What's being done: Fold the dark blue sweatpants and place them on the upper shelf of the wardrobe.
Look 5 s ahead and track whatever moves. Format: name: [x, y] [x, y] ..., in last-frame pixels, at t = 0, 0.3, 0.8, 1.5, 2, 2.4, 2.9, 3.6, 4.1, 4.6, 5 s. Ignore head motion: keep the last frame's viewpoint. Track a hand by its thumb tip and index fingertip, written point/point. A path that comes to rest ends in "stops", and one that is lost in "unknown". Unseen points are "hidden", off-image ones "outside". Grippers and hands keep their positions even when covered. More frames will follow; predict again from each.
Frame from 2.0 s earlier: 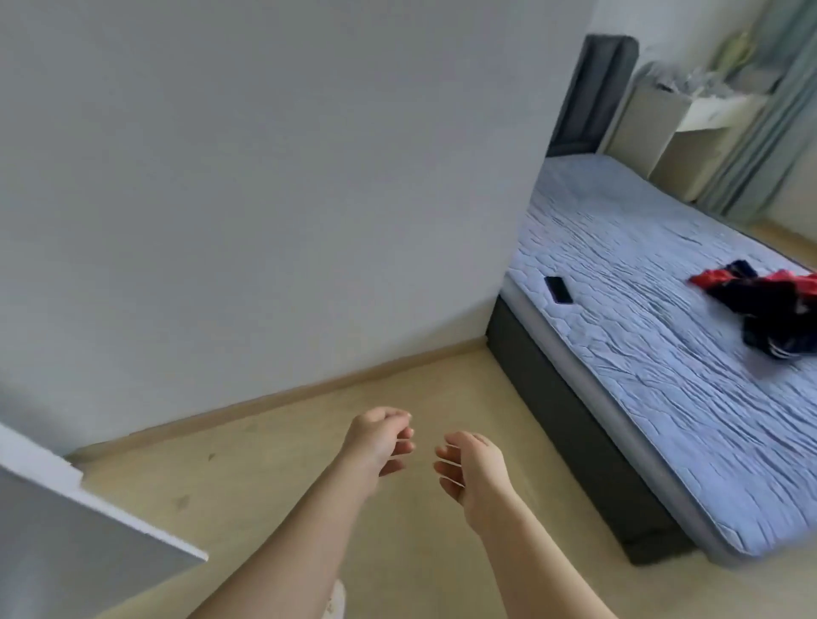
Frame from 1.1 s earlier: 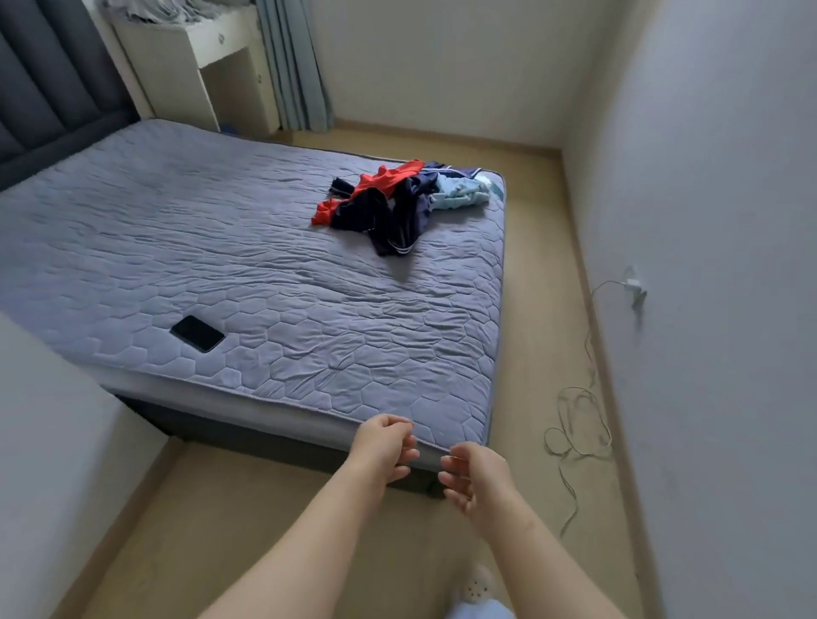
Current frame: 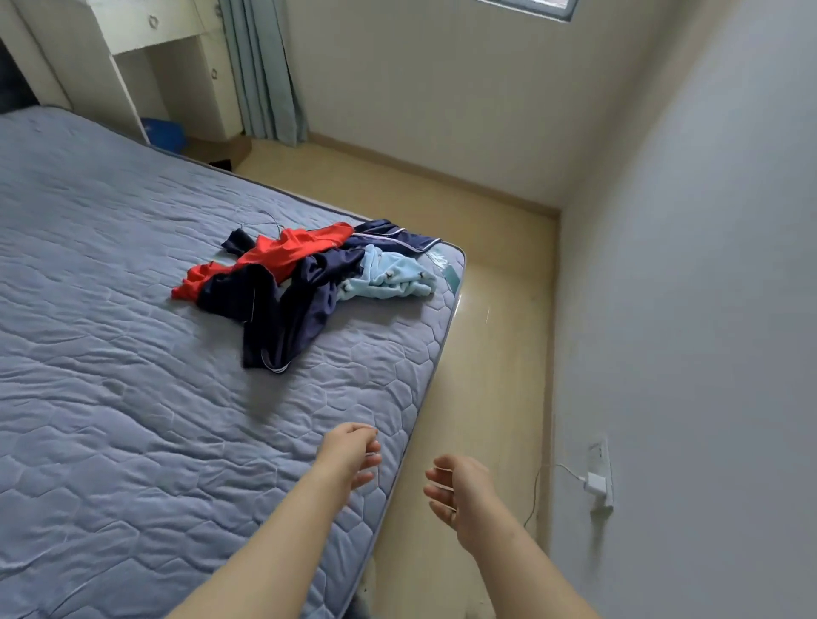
dark blue sweatpants with white stripes: [291, 306] [291, 306] [291, 306] [313, 297] [298, 258] [194, 173] [50, 91] [21, 78] [125, 94] [115, 82] [96, 99]
left hand: [373, 431]/[378, 434] [350, 329]/[357, 327] [325, 266]/[331, 263] [307, 259]/[306, 267] [251, 169]/[258, 173] outside outside outside outside outside outside
right hand: [437, 465]/[434, 464] [402, 343]/[399, 341] [368, 259]/[366, 255] [355, 258]/[352, 254] [297, 204]/[283, 179] [193, 32]/[204, 45] outside outside outside outside outside

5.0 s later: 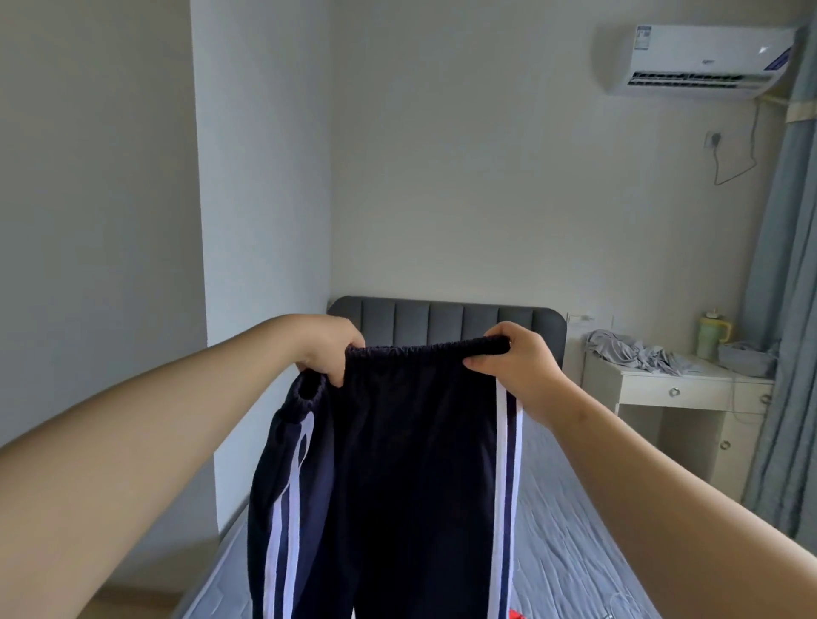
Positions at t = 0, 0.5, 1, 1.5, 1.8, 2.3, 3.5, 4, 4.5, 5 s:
dark blue sweatpants with white stripes: [396, 485] [384, 478] [398, 438] [404, 412] [409, 434] [418, 463] [401, 461] [397, 482] [379, 389] outside
left hand: [338, 382]/[353, 370] [284, 377]/[312, 366] [342, 306]/[343, 297] [335, 276]/[348, 267] [342, 301]/[345, 322] [414, 312]/[412, 307] [370, 310]/[373, 290] [357, 362]/[354, 354] [333, 276]/[331, 260] [300, 595]/[307, 588]
right hand: [464, 360]/[480, 350] [461, 373]/[459, 365] [501, 316]/[506, 311] [513, 289]/[489, 301] [511, 320]/[495, 317] [446, 298]/[426, 314] [418, 322]/[414, 312] [435, 374]/[441, 377] [446, 287]/[438, 285] [450, 604]/outside

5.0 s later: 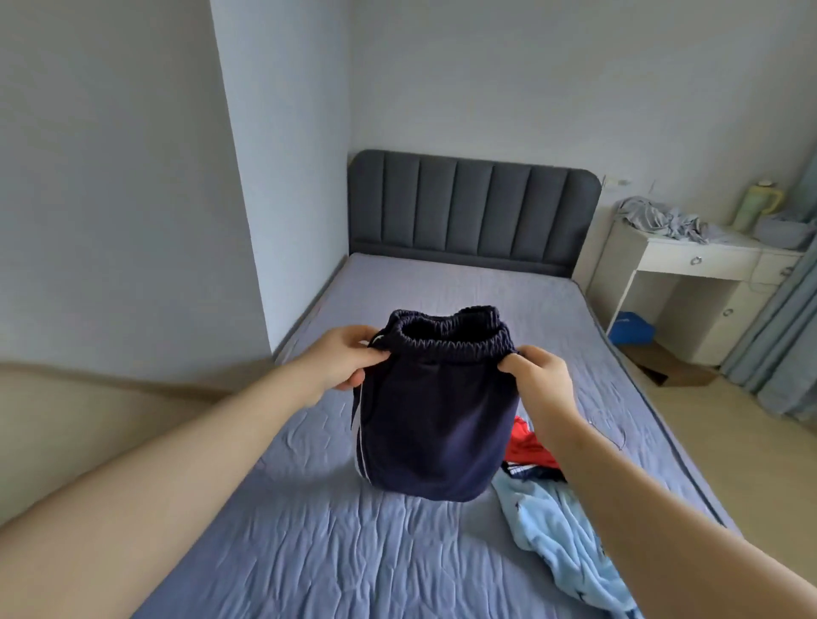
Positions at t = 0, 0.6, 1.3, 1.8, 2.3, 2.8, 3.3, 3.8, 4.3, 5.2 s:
dark blue sweatpants with white stripes: [434, 415] [427, 565] [407, 512] [408, 525] [409, 532] [408, 528] [409, 566] [413, 535] [414, 550] [392, 416]
left hand: [384, 352]/[390, 347] [383, 536]/[388, 529] [391, 471]/[384, 446] [403, 567]/[405, 549] outside/[397, 581] [379, 606]/[389, 613] [378, 612]/outside [383, 478]/[398, 477] [397, 522]/[376, 487] [369, 370]/[354, 373]
right hand: [500, 365]/[510, 375] [490, 569]/[503, 580] [423, 491]/[436, 472] [414, 573]/[414, 542] outside/[416, 594] outside/[421, 616] outside [446, 490]/[440, 487] [429, 521]/[462, 509] [409, 384]/[423, 384]

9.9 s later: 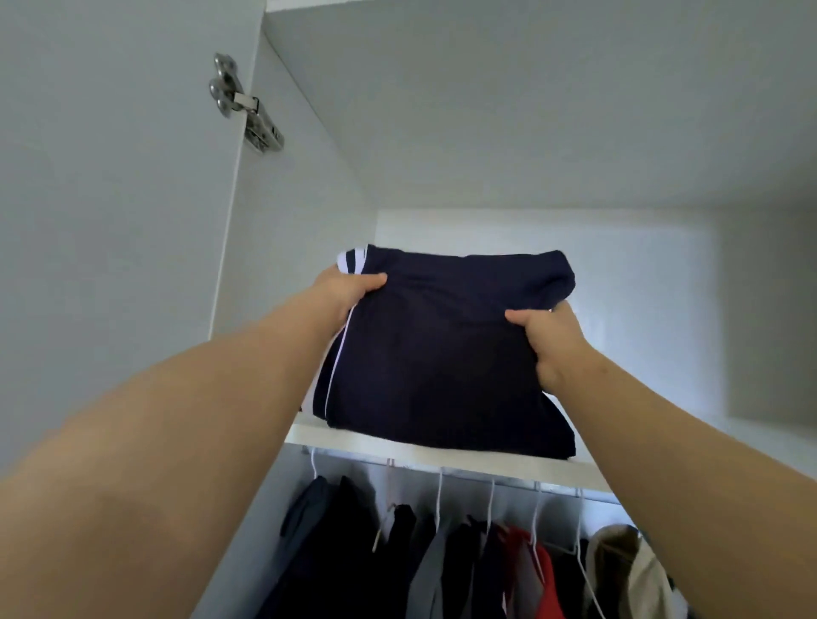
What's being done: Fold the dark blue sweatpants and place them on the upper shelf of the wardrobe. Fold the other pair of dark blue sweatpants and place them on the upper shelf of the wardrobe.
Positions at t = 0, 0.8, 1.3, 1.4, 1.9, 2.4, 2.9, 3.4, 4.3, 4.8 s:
dark blue sweatpants with white stripes: [440, 355] [385, 395] [339, 382] [336, 378] [334, 377] [299, 380] [299, 380] hidden hidden hidden
left hand: [388, 275]/[382, 269] [380, 367]/[379, 374] [323, 362]/[315, 385] [312, 361]/[317, 373] [312, 368]/[319, 370] [296, 390]/[308, 396] [372, 584]/[382, 573] unknown
right hand: [501, 314]/[517, 288] [412, 378]/[420, 397] [366, 374]/[376, 388] [359, 374]/[372, 379] [358, 376]/[365, 381] [382, 389]/[386, 389] outside/[448, 590] unknown

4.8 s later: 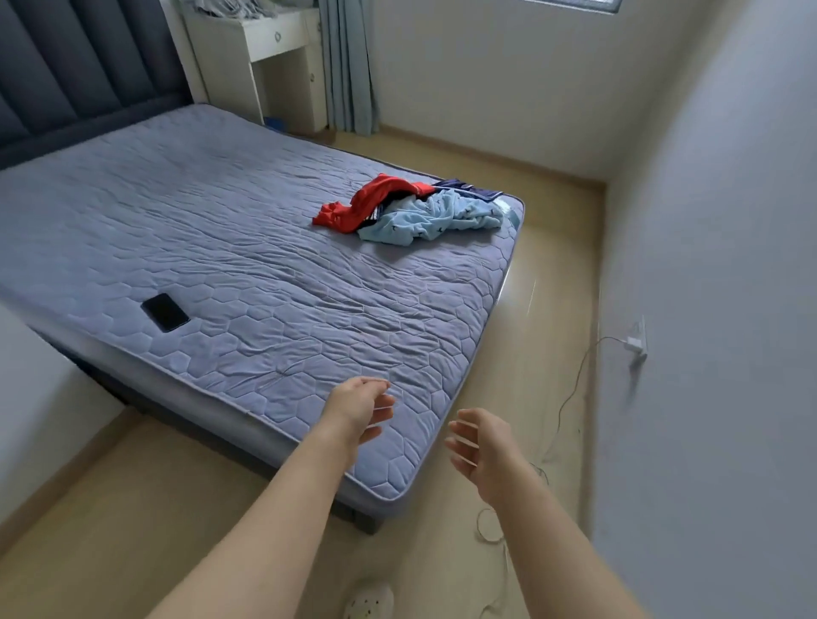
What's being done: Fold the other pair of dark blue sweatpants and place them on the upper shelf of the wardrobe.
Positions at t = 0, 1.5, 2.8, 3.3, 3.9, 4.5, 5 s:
dark blue sweatpants with white piping: [460, 190] [460, 190] [461, 173] [457, 139] [467, 63] outside outside
left hand: [380, 380]/[391, 386] [494, 151]/[497, 150] [441, 197]/[439, 198] [433, 145]/[433, 150] [455, 5]/[460, 1] [471, 12]/outside outside
right hand: [459, 417]/[454, 418] [530, 166]/[529, 164] [446, 183]/[444, 185] [456, 146]/[455, 144] [440, 63]/[441, 65] outside outside

